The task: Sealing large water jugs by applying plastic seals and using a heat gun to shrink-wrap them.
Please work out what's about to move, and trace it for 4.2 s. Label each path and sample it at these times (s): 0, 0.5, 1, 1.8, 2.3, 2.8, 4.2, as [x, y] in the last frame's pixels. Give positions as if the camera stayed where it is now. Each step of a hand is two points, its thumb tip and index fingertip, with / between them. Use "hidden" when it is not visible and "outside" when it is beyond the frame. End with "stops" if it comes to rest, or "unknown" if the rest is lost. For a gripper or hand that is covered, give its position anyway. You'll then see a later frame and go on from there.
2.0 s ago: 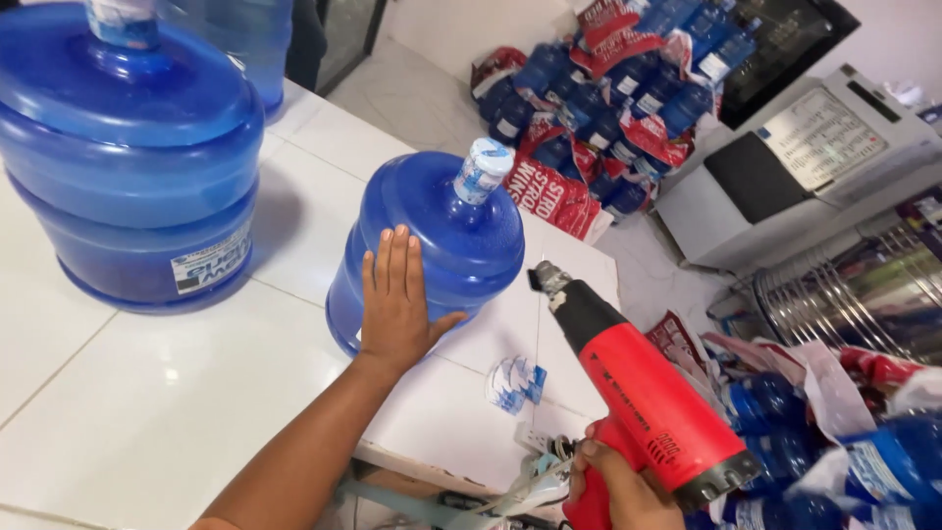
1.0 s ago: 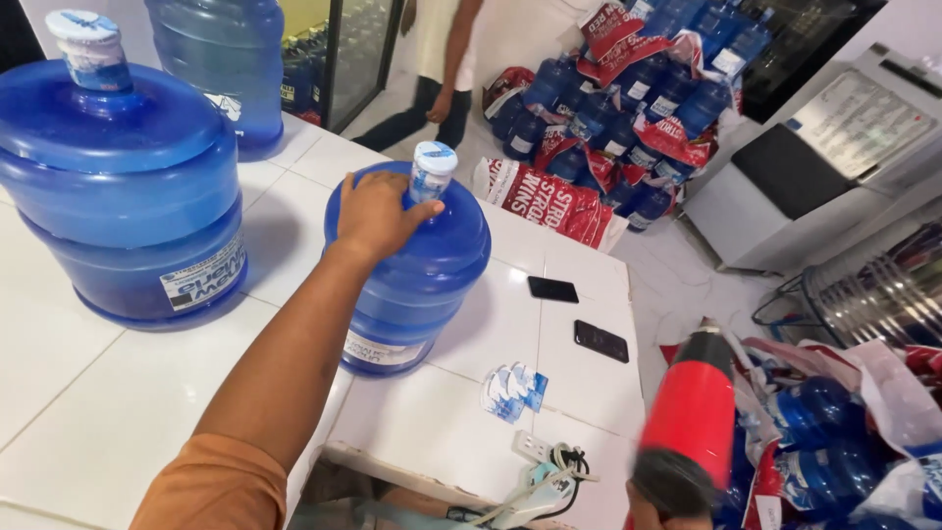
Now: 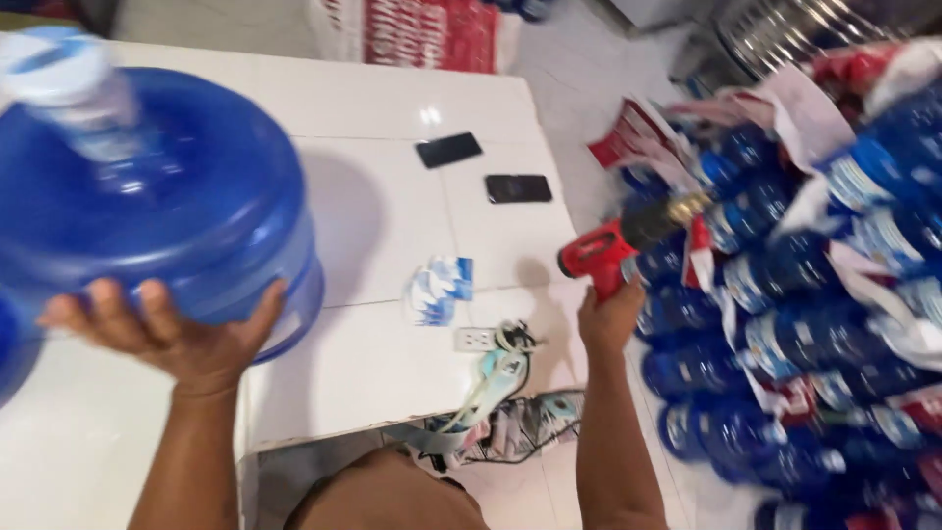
red heat gun: [615, 246] [582, 239] [612, 266] stops
blue water jug with white label: [155, 221] [125, 263] [93, 307] stops
pale blue sticker strip: hidden hidden [563, 408] [563, 408] [564, 438] [591, 458] [533, 469]
right hand: [591, 288]/[636, 271] [565, 281]/[582, 277] [599, 320]/[614, 321] [554, 468]/[569, 449] [554, 465]/[563, 456] [591, 487]/[579, 470] [630, 448]/[622, 439]

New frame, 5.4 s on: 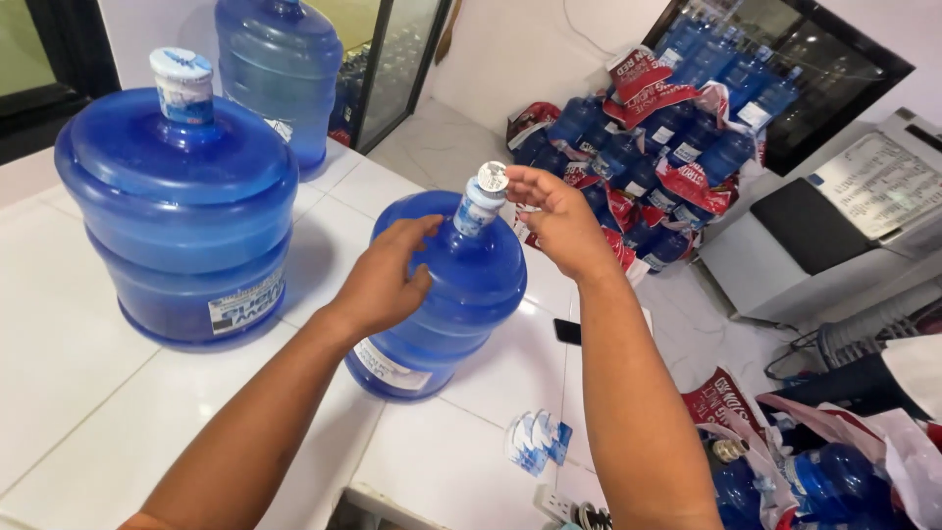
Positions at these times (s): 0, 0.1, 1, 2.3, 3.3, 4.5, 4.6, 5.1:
blue water jug with white label: [437, 302] [437, 302] [437, 302] [433, 286] [383, 147] [385, 128] stops
blue water jug with blue-lettered label: [188, 218] [188, 218] [188, 218] [188, 218] [191, 207] [280, 312] [331, 338] [349, 330]
round printed sticker: [493, 177] [494, 179] [488, 188] [484, 183] [423, 55] [406, 26] stops
left hand: [420, 272]/[439, 221] [427, 257]/[446, 206] [441, 233]/[480, 190] [349, 247]/[337, 183] [119, 116]/[102, 84] [237, 222]/[206, 175] [303, 259]/[260, 210] [399, 287]/[449, 218]
right hand: [528, 223]/[506, 169] [529, 222]/[504, 173] [536, 210]/[516, 169] [460, 333]/[508, 307] [377, 173]/[445, 154] [362, 214]/[337, 223] [409, 261]/[398, 260] [533, 440]/[526, 426]

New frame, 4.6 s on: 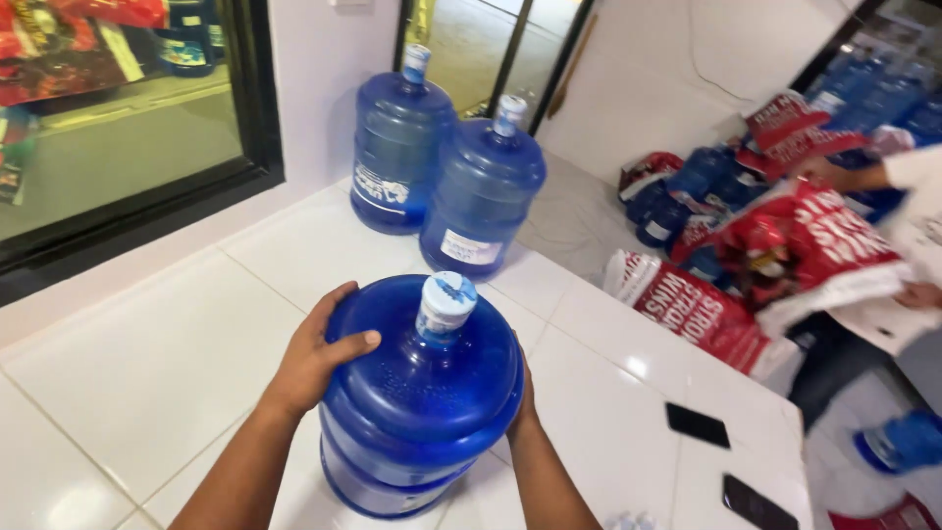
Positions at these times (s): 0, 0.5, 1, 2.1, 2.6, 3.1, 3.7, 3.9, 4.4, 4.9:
blue water jug with blue-lettered label: [415, 395] [461, 429] [449, 431] stops
round printed sticker: hidden hidden hidden hidden hidden outside outside outside [535, 332] [505, 319]
left hand: [386, 338]/[360, 284] [473, 374]/[529, 309] outside outside outside outside outside outside [434, 472]/[454, 399] [436, 391]/[476, 315]
right hand: [492, 335]/[483, 330] outside outside outside outside outside outside outside [583, 401]/[545, 339] [558, 372]/[511, 318]

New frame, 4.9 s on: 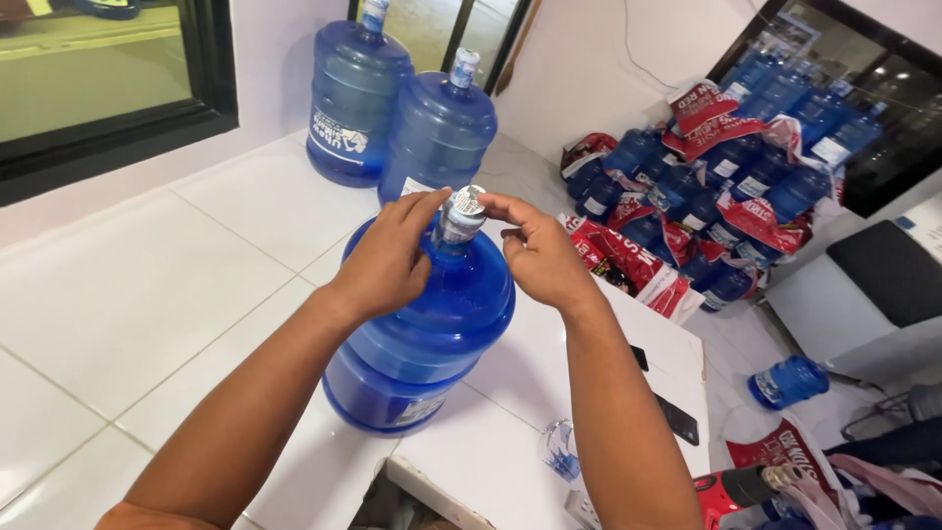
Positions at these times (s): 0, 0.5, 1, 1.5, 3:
blue water jug with blue-lettered label: [417, 324] [417, 324] [417, 324] [417, 324] [482, 210]
round printed sticker: [469, 200] [468, 205] [463, 207] hidden [540, 130]
left hand: [414, 256]/[447, 192] [417, 247]/[456, 209] [411, 265]/[418, 191] [442, 239]/[484, 189] [382, 335]/[375, 297]
right hand: [511, 242]/[474, 198] [513, 237]/[474, 201] [479, 76]/[478, 45] [527, 198]/[516, 197] [452, 203]/[501, 172]

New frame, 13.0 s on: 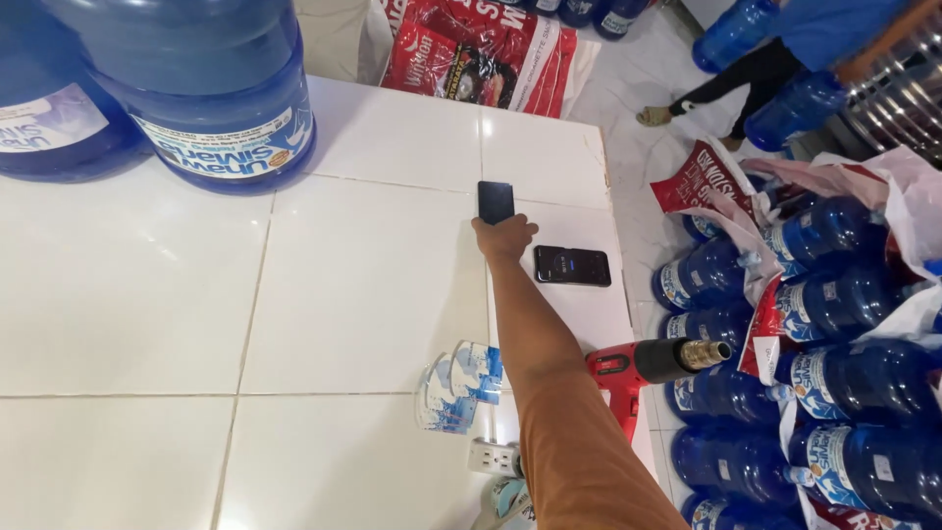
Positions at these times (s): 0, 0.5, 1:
black smartphone: [496, 205] [493, 199] [475, 270]
right hand: [476, 227]/[510, 225] [480, 215]/[521, 209] [196, 347]/[271, 282]

